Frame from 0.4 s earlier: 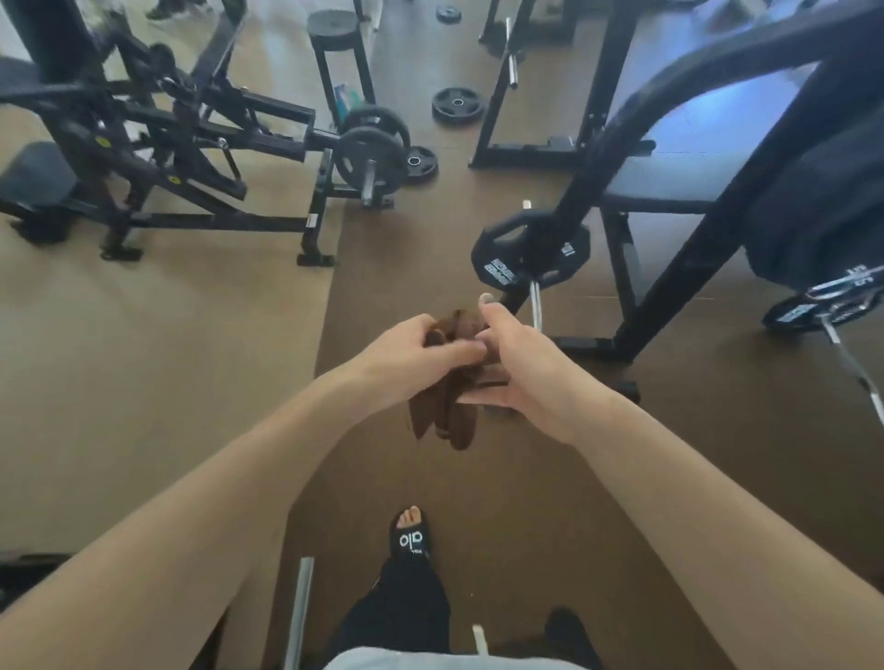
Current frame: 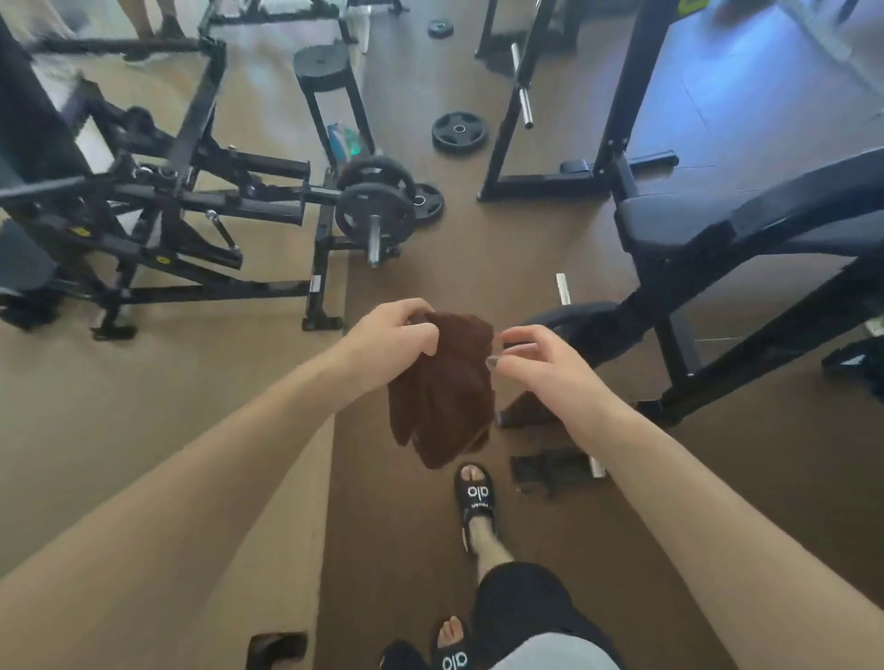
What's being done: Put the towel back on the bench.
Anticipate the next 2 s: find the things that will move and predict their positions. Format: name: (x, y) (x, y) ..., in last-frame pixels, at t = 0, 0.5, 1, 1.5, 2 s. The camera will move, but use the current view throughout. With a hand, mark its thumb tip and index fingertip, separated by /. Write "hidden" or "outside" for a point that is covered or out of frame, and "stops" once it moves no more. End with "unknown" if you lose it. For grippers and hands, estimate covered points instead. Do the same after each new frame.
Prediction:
brown towel: (443, 387) (408, 135) (409, 37) outside outside
left hand: (431, 344)/(446, 338) (375, 113)/(389, 112) (397, 11)/(395, 31) outside outside
right hand: (484, 356)/(491, 339) (430, 139)/(428, 145) (423, 28)/(424, 36) outside outside

